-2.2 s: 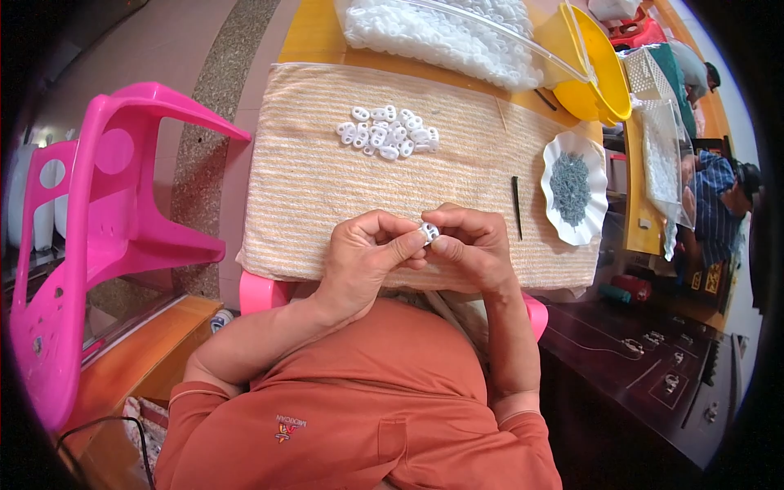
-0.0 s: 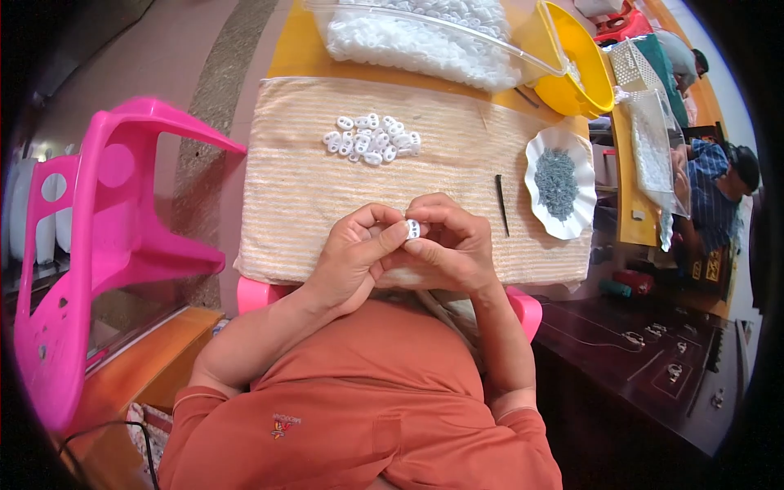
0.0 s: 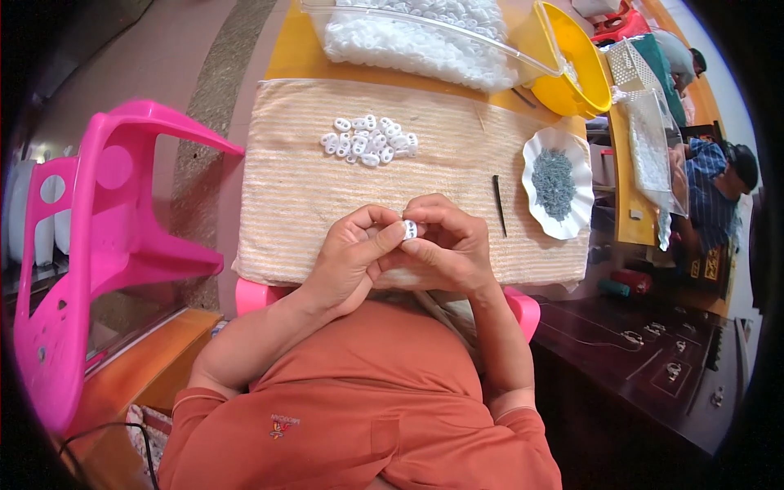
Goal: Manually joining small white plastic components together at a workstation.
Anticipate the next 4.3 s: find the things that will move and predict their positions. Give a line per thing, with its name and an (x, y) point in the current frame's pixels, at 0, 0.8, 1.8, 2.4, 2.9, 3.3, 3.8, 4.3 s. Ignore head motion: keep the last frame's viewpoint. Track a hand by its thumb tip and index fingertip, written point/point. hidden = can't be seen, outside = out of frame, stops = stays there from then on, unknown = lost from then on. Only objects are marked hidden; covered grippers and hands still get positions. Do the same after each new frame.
white oval cord-lock housing: (409, 229) (446, 198) (457, 202) (521, 175) (584, 121) hidden hidden hidden
left hand: (397, 226)/(401, 220) (357, 192)/(396, 202) (348, 193)/(398, 199) (373, 211)/(401, 207) (381, 215)/(401, 212) (381, 215)/(401, 209) (392, 221)/(408, 217) (398, 229)/(413, 223)
right hand: (411, 246)/(409, 218) (450, 204)/(450, 192) (460, 210)/(461, 191) (523, 180)/(524, 166) (587, 124)/(587, 114) (582, 94)/(584, 83) (507, 99)/(505, 87) (462, 18)/(459, 13)

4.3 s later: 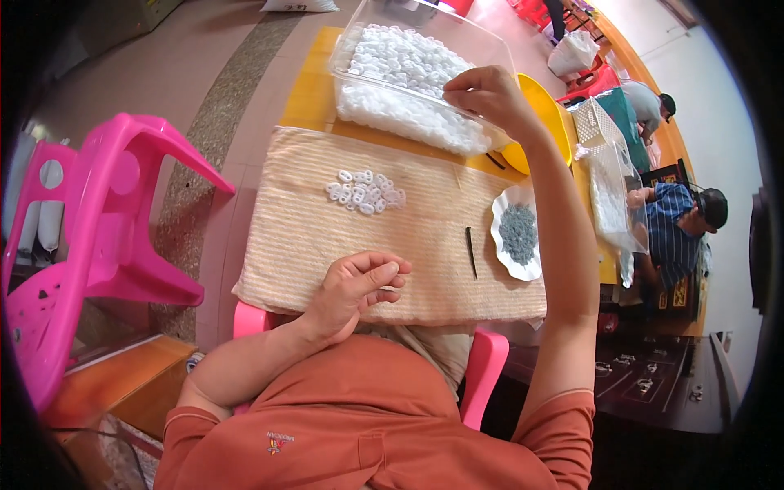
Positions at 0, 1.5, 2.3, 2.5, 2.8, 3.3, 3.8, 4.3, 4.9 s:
small white cord-lock insert: hidden (386, 247) (398, 273) (399, 274) (399, 274) (399, 275) stops
tiny metal spring: hidden hidden hidden hidden hidden hidden hidden (509, 254) (408, 278)
left hand: (390, 266)/(401, 263) (375, 253)/(384, 246) (389, 267)/(392, 271) stops
right hand: (451, 93)/(449, 88) (397, 248)/(393, 238) (495, 262)/(508, 250) (495, 260)/(508, 249) (496, 259)/(506, 249) (498, 259)/(502, 254) (508, 259)/(511, 254) (510, 260)/(512, 255) (414, 280)/(411, 275)

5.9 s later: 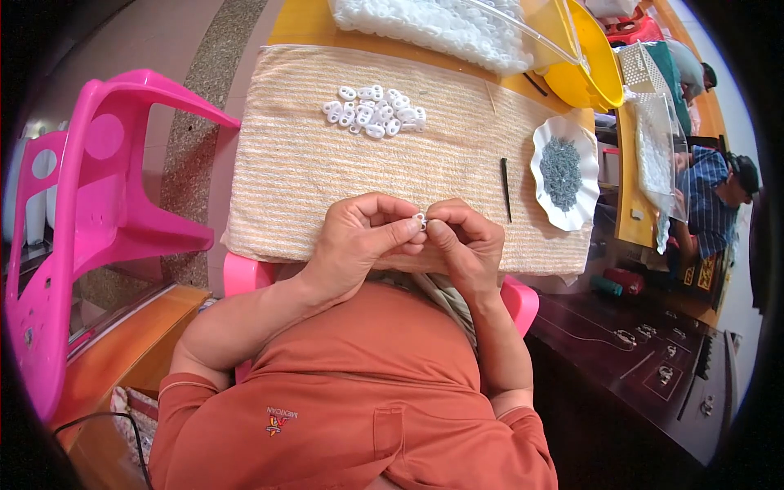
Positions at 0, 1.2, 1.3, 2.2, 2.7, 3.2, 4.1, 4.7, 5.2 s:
small white cord-lock insert: (420, 220) (418, 220) (418, 220) (419, 218) (416, 217) (409, 208) (408, 208) (406, 205) (403, 202)
tiny metal spring: (426, 220) hidden hidden (426, 215) (426, 213) (419, 203) (418, 203) (415, 200) (413, 198)
left hand: (412, 223)/(415, 213) (412, 225)/(415, 216) (412, 225)/(415, 216) (413, 223)/(416, 215) (411, 218)/(414, 210) (402, 209)/(404, 200) (402, 209)/(403, 201) unknown
right hand: (432, 225)/(429, 219) (431, 224)/(424, 224) (429, 224)/(424, 226) (434, 220)/(424, 217) (435, 225)/(429, 206) (428, 148)/(423, 133) (431, 145)/(428, 132) (409, 146)/(407, 136) (412, 173)/(413, 162)

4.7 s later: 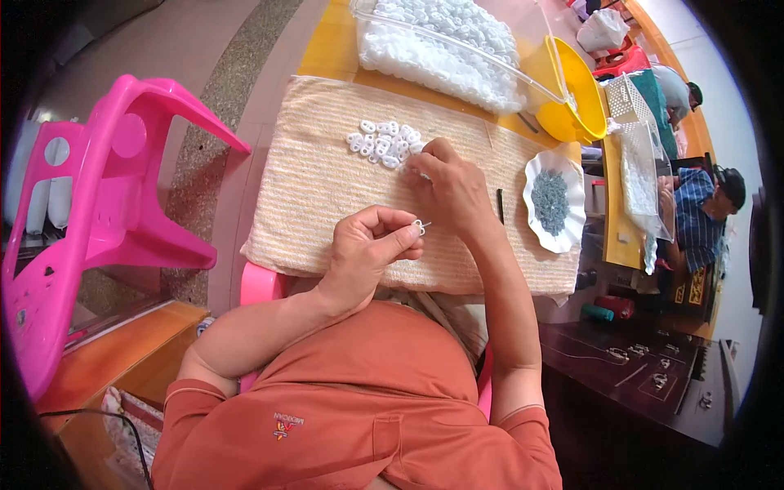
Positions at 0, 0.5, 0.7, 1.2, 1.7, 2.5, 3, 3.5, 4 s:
right hand: (418, 176)/(417, 168) (421, 200)/(421, 190) (420, 202)/(428, 192) (433, 210)/(431, 198) (435, 227)/(431, 209) (436, 228)/(430, 212) (435, 228)/(430, 211) (430, 238)/(422, 214) (433, 236)/(428, 213)

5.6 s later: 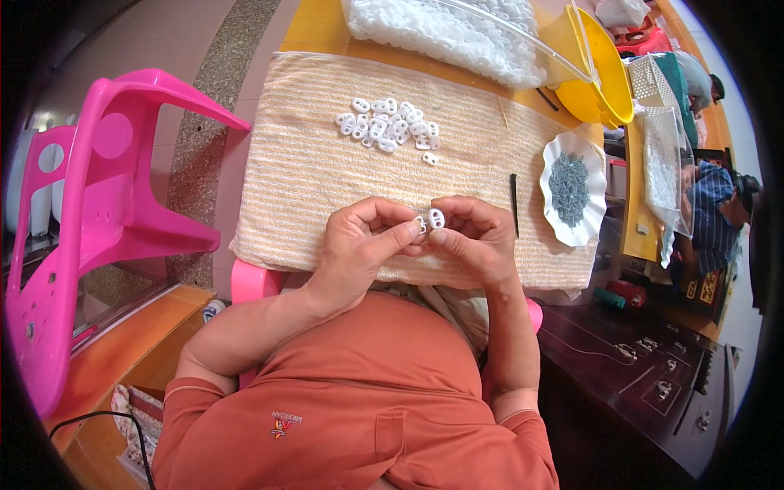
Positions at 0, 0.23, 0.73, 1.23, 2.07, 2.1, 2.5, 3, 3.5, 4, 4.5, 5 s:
white oval cord-lock housing: (436, 218) (431, 221) (430, 223) (431, 226) (433, 230) (433, 230) (432, 238) (428, 242) (454, 226) (630, 93) hidden hidden
left hand: (414, 226)/(416, 217) (414, 228)/(417, 218) (415, 227)/(418, 220) (418, 231)/(418, 223) (423, 233)/(422, 226) (423, 234)/(422, 227) (424, 240)/(414, 233) (428, 240)/(415, 239) (423, 238)/(420, 237) (425, 240)/(424, 237) (423, 234)/(422, 235) (419, 230)/(419, 229)
right hand: (437, 233)/(434, 207) (432, 235)/(430, 210) (432, 238)/(428, 212) (432, 243)/(425, 212) (435, 243)/(428, 220) (435, 243)/(428, 221) (433, 258)/(432, 222) (430, 261)/(428, 228) (456, 235)/(457, 223) (631, 96)/(629, 93) (501, 137)/(502, 126) (435, 164)/(439, 155)

